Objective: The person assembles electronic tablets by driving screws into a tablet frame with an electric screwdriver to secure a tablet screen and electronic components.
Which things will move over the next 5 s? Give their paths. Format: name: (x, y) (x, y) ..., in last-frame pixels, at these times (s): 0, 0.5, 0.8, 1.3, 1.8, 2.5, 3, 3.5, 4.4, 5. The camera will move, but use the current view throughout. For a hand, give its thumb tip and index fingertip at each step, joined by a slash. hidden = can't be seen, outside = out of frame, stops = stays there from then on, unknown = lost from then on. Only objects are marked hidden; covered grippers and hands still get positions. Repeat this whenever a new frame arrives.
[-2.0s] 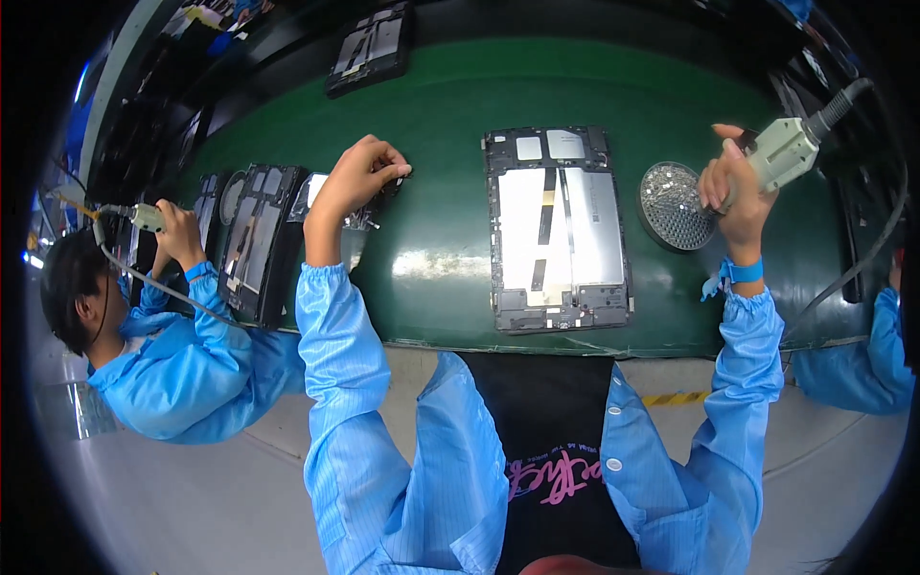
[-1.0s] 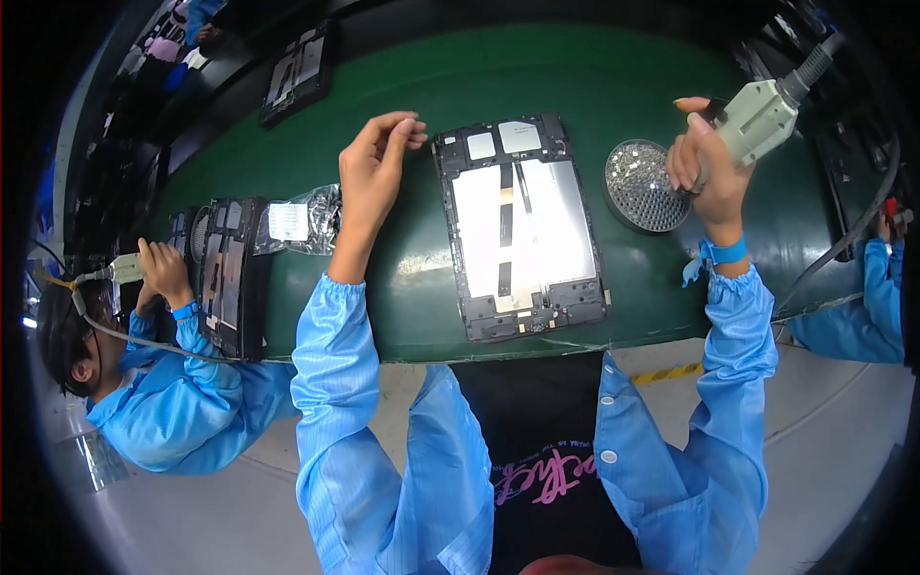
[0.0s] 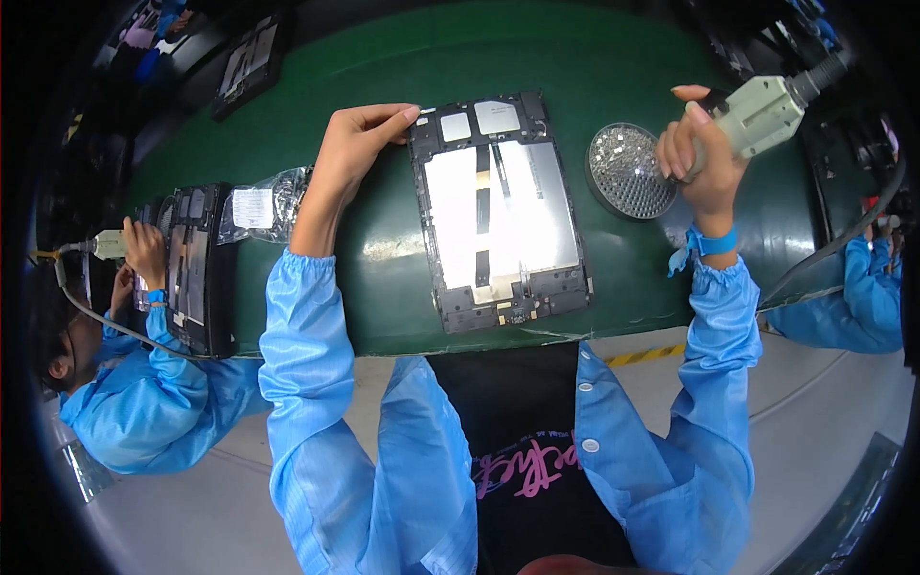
pale corded electric screwdriver: (752, 119) (661, 52) outside (449, 14) (443, 18) (437, 17) (435, 18) (428, 18) outside (770, 97)
open black tablet frame: (497, 211) (497, 211) (497, 211) (497, 211) (497, 211) (497, 211) (497, 211) (497, 211) (434, 56) outside
small metal bracket: (427, 111) (448, 141) (452, 140) hidden hidden hidden hidden hidden hidden hidden
left hand: (418, 114)/(418, 110) (432, 142)/(437, 136) (436, 144)/(445, 137) stops
right hand: (693, 108)/(675, 91) (579, 61)/(562, 55) (411, 41)/(404, 50) (396, 51)/(386, 66) (398, 53)/(386, 67) (388, 59)/(398, 74) (388, 58)/(392, 73) (391, 60)/(378, 67) outside (713, 83)/(687, 66)

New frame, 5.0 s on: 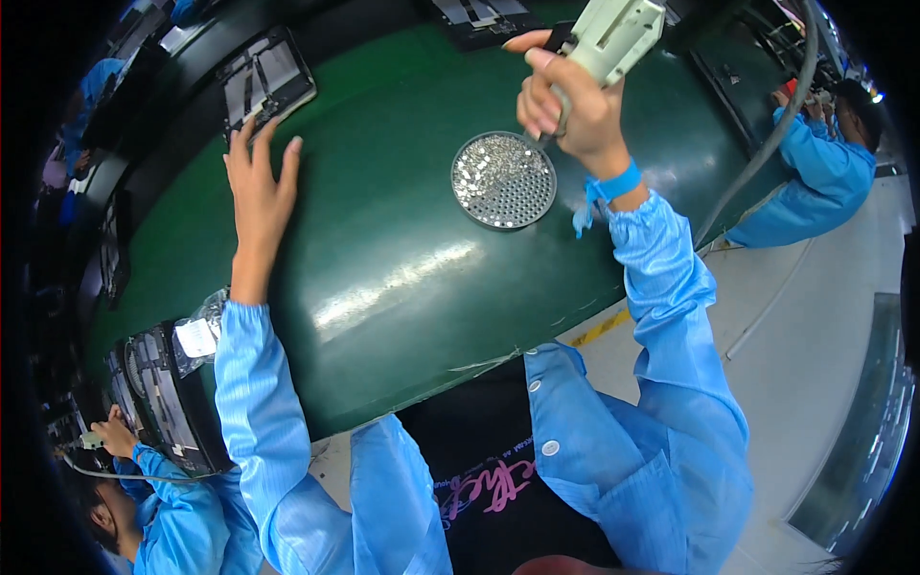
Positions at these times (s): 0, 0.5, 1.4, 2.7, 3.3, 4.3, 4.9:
pale corded electric screwdriver: (612, 37) (601, 111) (588, 118) (566, 101) (554, 99) (597, 88) (584, 87)
open black tablet frame: (266, 83) (177, 174) stops
open black tablet frame: (482, 13) hidden hidden (399, 32) (367, 31) (376, 303) (387, 313)
left hand: (299, 145)/(278, 121) (335, 202)/(325, 184) unknown
right hand: (541, 54)/(510, 48) (523, 140)/(504, 140) (514, 148)/(498, 151) (499, 124)/(486, 101) (500, 128)/(486, 108) (539, 109)/(509, 91) (526, 114)/(499, 96)

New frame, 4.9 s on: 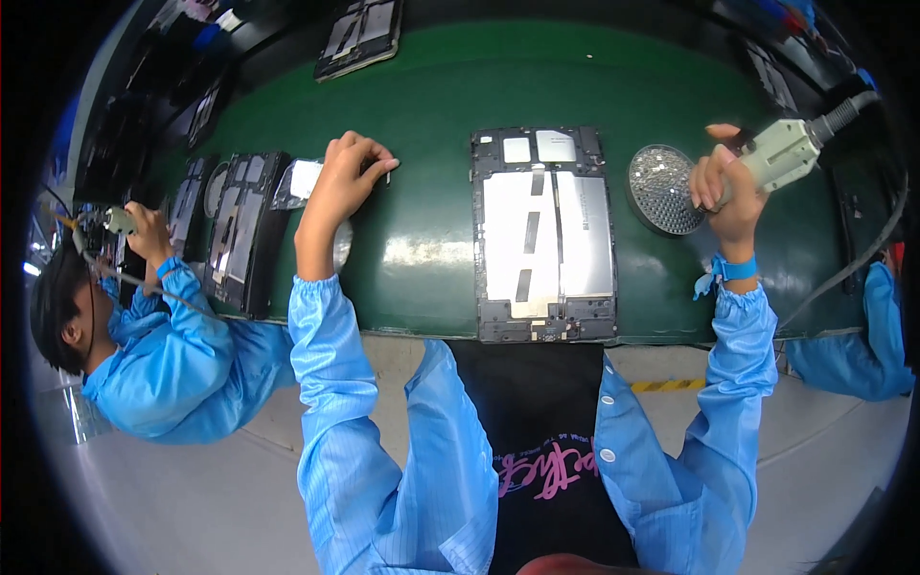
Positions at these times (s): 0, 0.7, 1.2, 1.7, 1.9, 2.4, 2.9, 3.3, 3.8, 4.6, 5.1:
pale corded electric screwdriver: (773, 157) (776, 158) (779, 165) (780, 165) (781, 161) (732, 100) (526, 26) (531, 32) (513, 34) (518, 40) (508, 25)
open black tablet frame: (543, 234) (543, 234) (543, 234) (543, 234) (543, 234) (543, 234) (543, 234) (543, 234) (543, 234) (543, 234) (563, 254)
small metal bracket: (388, 177) (455, 103) (487, 120) (491, 129) (492, 128) (502, 152) (507, 150) hidden hidden hidden hidden
left hand: (390, 162)/(385, 155) (451, 112)/(458, 110) (477, 126)/(482, 118) (483, 132)/(483, 126) (481, 131)/(483, 123) (489, 153)/(497, 148) (493, 155)/(506, 148) (493, 154)/(505, 149) (493, 151)/(502, 151) (493, 157)/(503, 150) (546, 366)/(547, 300)
right hand: (727, 151)/(711, 126) (726, 153)/(712, 130) (730, 158)/(717, 134) (732, 158)/(716, 134) (734, 156)/(718, 132) (667, 102)/(644, 90) (465, 62)/(451, 66) (478, 69)/(457, 71) (463, 67)/(465, 77) (455, 73)/(467, 84) (435, 73)/(445, 37)

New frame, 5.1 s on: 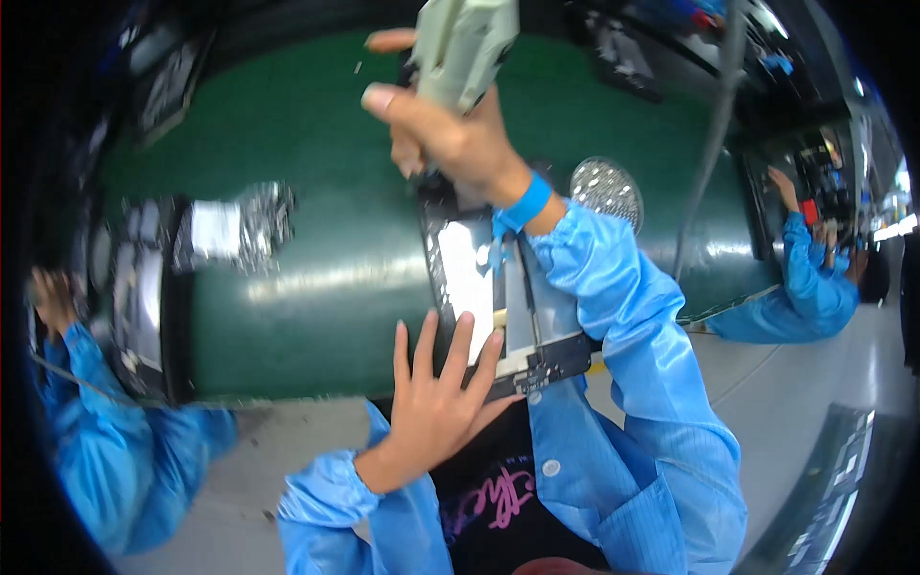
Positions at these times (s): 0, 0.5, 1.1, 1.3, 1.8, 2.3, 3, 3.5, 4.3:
pale corded electric screwdriver: (460, 46) (633, 38) (721, 138) (710, 165) (718, 198) (712, 196) (722, 182) (692, 146) (710, 150)
open black tablet frame: (503, 287) (418, 67) (422, 18) (314, 31) stops
open black tablet frame: (621, 55) (621, 55) (621, 55) (621, 55) (621, 55) (621, 55) (621, 55) (621, 55) (502, 109)
left hand: (508, 401)/(499, 339) (412, 134)/(390, 93) (437, 88)/(431, 62) (442, 140)/(440, 127) (433, 143)/(424, 137) (437, 145)/(422, 143) (442, 142)/(427, 145) (509, 31)/(462, 34) (441, 129)/(424, 128)
right hand: (371, 104)/(379, 58) (592, 43)/(577, 44) (675, 130)/(662, 120) (658, 165)/(647, 158) (661, 197)/(643, 185) (655, 197)/(642, 192) (669, 181)/(638, 151) (648, 145)/(641, 130) (663, 143)/(653, 128)

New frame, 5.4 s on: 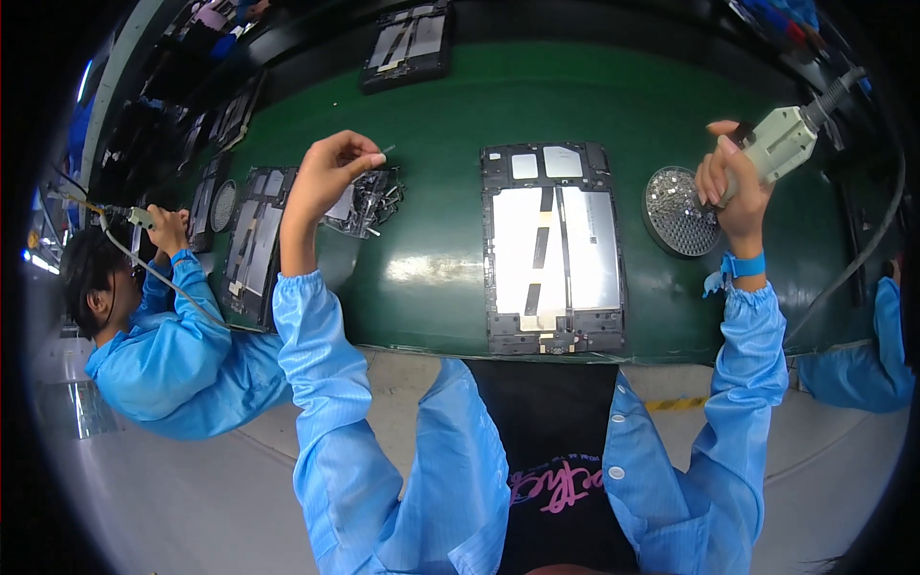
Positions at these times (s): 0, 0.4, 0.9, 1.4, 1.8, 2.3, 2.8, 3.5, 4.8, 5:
pale corded electric screwdriver: (775, 147) (776, 147) (778, 147) (779, 150) (672, 51) (507, 43) (502, 49) (494, 58) (492, 65) (482, 71)
small metal bracket: (387, 149) (492, 136) (495, 148) (502, 148) (500, 160) hidden hidden hidden hidden hidden
left hand: (383, 154)/(377, 157) (482, 144)/(478, 141) (488, 147)/(487, 143) (490, 151)/(490, 144) (483, 165)/(489, 160) stops

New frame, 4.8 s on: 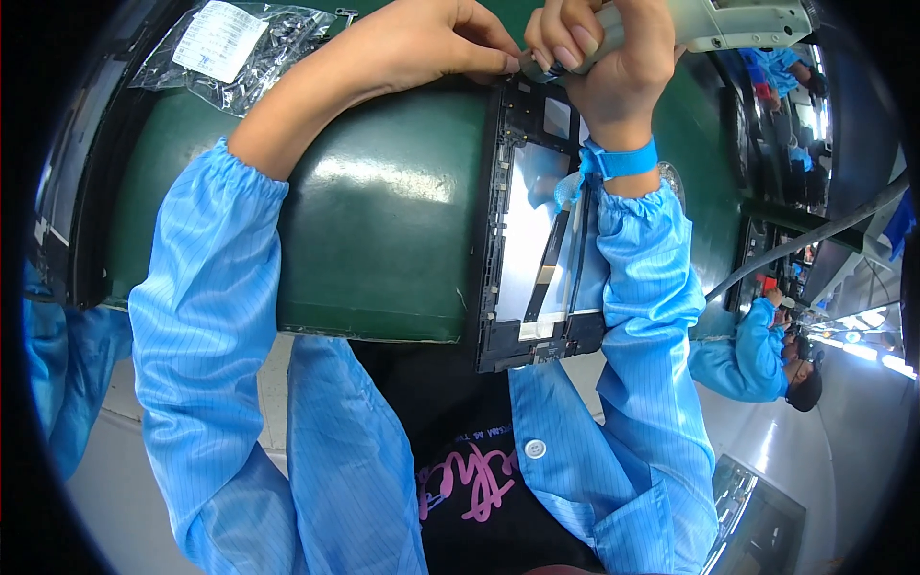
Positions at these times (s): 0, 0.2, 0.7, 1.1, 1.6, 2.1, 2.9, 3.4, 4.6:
pale corded electric screwdriver: (719, 20) (725, 24) (776, 44) (810, 104) (807, 216) (779, 262) (761, 252) (752, 246) (803, 113)
open black tablet frame: (543, 226) (543, 226) (554, 220) (572, 20) outside outside stops
left hand: (519, 63)/(513, 66) (519, 65)/(516, 67) (523, 369)/(528, 291) (533, 96)/(539, 35) outside (551, 59)/(562, 40) (543, 52)/(548, 38) (549, 51)/(552, 39) (567, 66)/(575, 63)
right hand: outside outside outside (780, 59)/(770, 40) (788, 180)/(789, 165) (746, 235)/(739, 225) (722, 226)/(714, 213) (717, 228)/(706, 214) (775, 96)/(758, 69)

